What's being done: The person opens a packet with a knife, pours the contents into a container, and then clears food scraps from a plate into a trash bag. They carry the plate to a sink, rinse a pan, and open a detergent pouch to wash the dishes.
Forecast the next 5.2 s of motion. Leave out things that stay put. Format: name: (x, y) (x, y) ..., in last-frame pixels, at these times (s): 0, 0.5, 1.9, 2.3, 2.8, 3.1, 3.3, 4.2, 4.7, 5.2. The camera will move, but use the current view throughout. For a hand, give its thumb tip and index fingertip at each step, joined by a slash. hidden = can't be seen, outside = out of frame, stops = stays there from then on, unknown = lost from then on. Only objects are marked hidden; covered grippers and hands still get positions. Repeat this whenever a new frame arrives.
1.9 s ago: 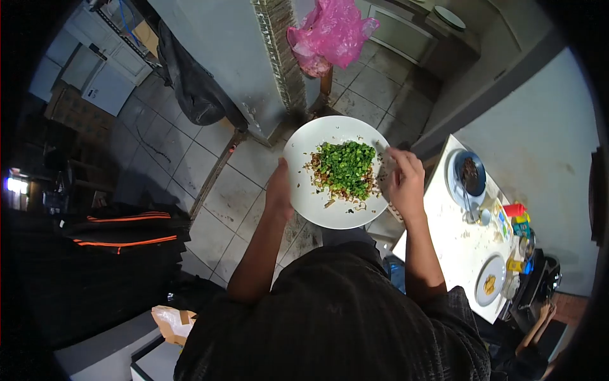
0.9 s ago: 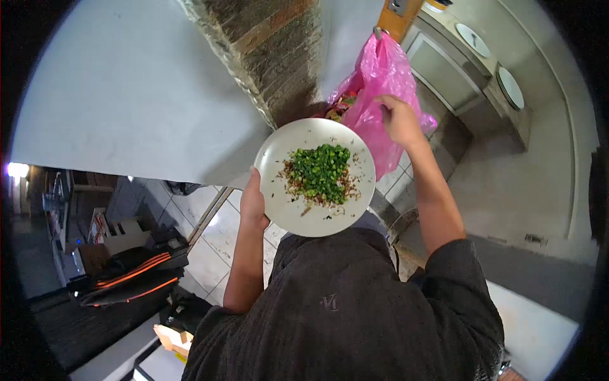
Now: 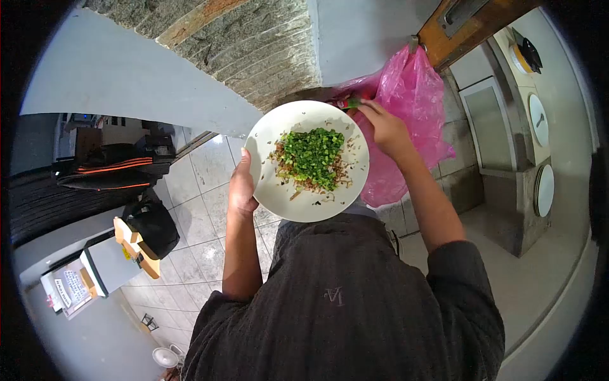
white plate: (306, 161) (310, 165) (312, 182) (313, 179) (313, 177) (313, 176) (311, 177) (312, 171) (309, 172) (313, 167)
chopped green food scraps: (312, 158) (315, 161) (300, 170) (315, 144) (327, 137) (335, 132) stops
pink plastic trash bag: (404, 122) (408, 123) (387, 141) (387, 141) (387, 141) (387, 141) (387, 141) (384, 136) (389, 136) (394, 137)
left hand: (243, 150)/(263, 147) (247, 153)/(268, 152) (262, 173)/(278, 172) (265, 171)/(279, 172) (266, 169)/(279, 169) (268, 165)/(282, 166) (269, 165)/(283, 166) (268, 165)/(280, 165) (269, 173)/(278, 172) (275, 175)/(284, 172)
right hand: (371, 119)/(365, 112) (374, 145)/(374, 144) (309, 184)/(302, 174) (320, 153)/(318, 145) (314, 148)/(314, 140) (298, 190)/(292, 183) (309, 162)/(304, 158) (337, 148)/(334, 145) (357, 137)/(359, 139) (358, 147)/(356, 140)

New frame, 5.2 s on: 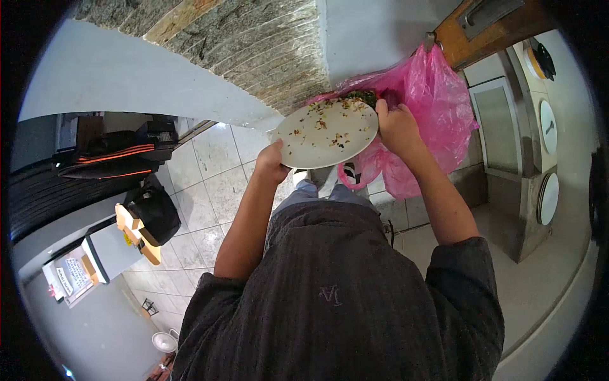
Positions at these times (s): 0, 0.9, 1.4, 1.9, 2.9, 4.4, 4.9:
left hand: (279, 138)/(291, 136) (296, 131)/(302, 129) (295, 128)/(300, 130) (297, 127)/(300, 129) (295, 122)/(300, 123) (286, 129)/(291, 130) (284, 128)/(289, 129)
right hand: (383, 119)/(383, 110) (351, 127)/(352, 114) (342, 125)/(338, 122) (331, 113)/(322, 112) (349, 103)/(347, 101) (340, 109)/(338, 108) (362, 100)/(360, 98)

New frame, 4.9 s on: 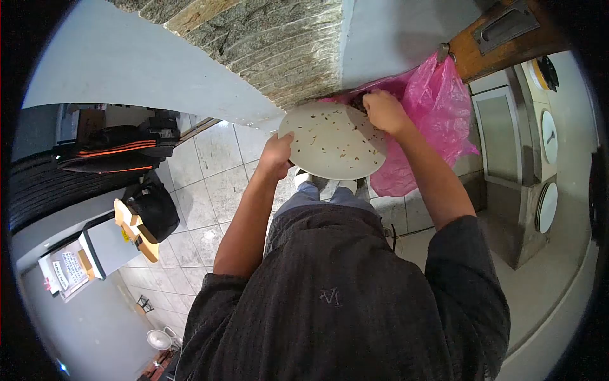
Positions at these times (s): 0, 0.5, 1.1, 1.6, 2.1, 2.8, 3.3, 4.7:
white plate: (332, 141) (332, 144) (308, 171) (298, 186) (440, 223) (514, 109) (495, 75) (495, 76)
pink plastic trash bag: (430, 119) (430, 119) (418, 132) (413, 123) (437, 142) (437, 142) (437, 142) hidden
left hand: (293, 132)/(297, 133) (291, 137)/(297, 135) (257, 165)/(267, 156) (250, 174)/(259, 164) (418, 187)/(414, 173) (504, 89)/(495, 87) (479, 58)/(472, 58) (480, 60)/(473, 59)
right hand: (375, 106)/(373, 103) (374, 115)/(372, 113) (397, 108)/(394, 103) (385, 105)/(385, 91) (512, 167)/(505, 158) (542, 172)/(537, 169) (534, 147)/(530, 148) unknown

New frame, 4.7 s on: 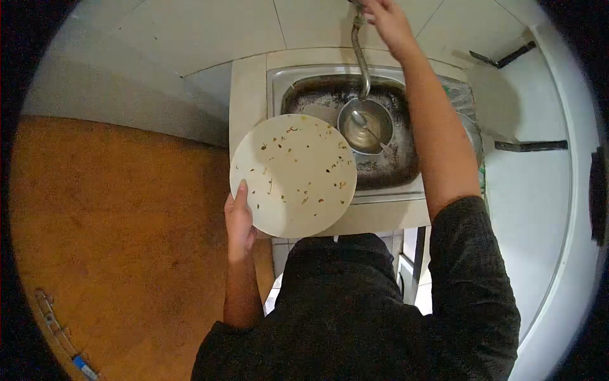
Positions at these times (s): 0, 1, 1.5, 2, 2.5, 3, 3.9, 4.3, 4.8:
white plate: (293, 175) (297, 182) (297, 184) (300, 182) (304, 183) (300, 182) (297, 182) (297, 182) (292, 182)
metal pan with sponges: (470, 141) (470, 141) (467, 183) (421, 171) (409, 160) (410, 167) (410, 161) (432, 158) (465, 191)
metal swivel faucet: (360, 50) (431, 109) stops
left hand: (243, 183)/(250, 178) (250, 187)/(254, 181) (250, 186)/(254, 181) (256, 188)/(256, 185) (264, 189)/(261, 187) (257, 189)/(256, 186) (256, 186)/(256, 184) (255, 183)/(255, 183) (254, 184)/(251, 185)
right hand: outside/(367, 1) (427, 165)/(435, 164) (452, 200)/(444, 199) (414, 203)/(407, 203) (397, 188)/(393, 190) (402, 193)/(396, 196) (401, 186)/(397, 185) (422, 190)/(416, 190) (449, 221)/(445, 221)

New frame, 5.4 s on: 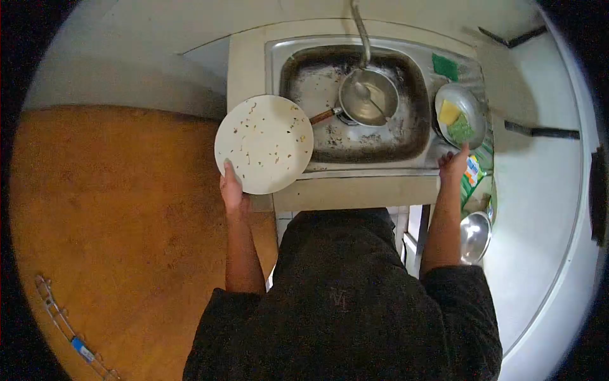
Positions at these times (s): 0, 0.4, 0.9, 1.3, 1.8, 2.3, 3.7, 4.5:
green detergent pouch: (472, 177) (472, 177) (472, 177) (472, 177) (472, 177) (472, 177) (483, 183) (484, 180)
metal swivel faucet: (362, 30) (362, 30) (362, 30) (362, 30) (362, 30) (362, 30) (379, 7) (370, 18)
left hand: (227, 161)/(233, 157) (226, 160)/(234, 156) (227, 162)/(235, 158) (227, 161)/(234, 157) (225, 160)/(235, 167) (227, 162)/(239, 178) (385, 63)/(383, 68) (383, 96)/(379, 103)
right hand: (460, 143)/(451, 147) (316, 126)/(316, 124) (309, 128)/(308, 123) (310, 129)/(309, 122) (312, 129)/(311, 123) (310, 129)/(309, 122) (485, 183)/(491, 186) (490, 179)/(498, 182)

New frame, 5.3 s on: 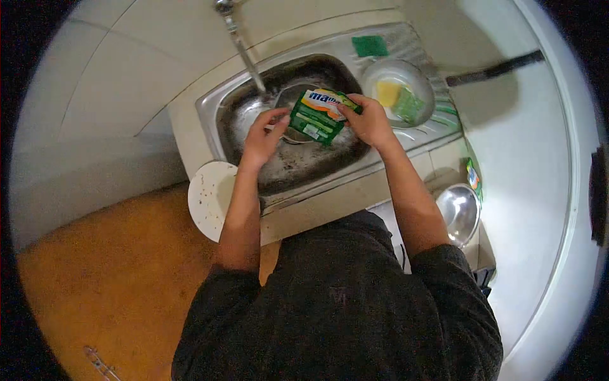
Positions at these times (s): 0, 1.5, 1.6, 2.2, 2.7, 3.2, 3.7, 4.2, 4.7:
green detergent pouch: (321, 115) (277, 114) (276, 115) (272, 117) (269, 118) (265, 115) stops
left hand: (285, 119)/(285, 115) (266, 114)/(264, 107) (267, 115)/(265, 108) (267, 112)/(265, 109) (262, 110)/(261, 106) stops
right hand: (339, 108)/(343, 99) (300, 108)/(297, 100) (297, 109)/(295, 101) (295, 104)/(296, 97) (286, 104)/(290, 98) stops

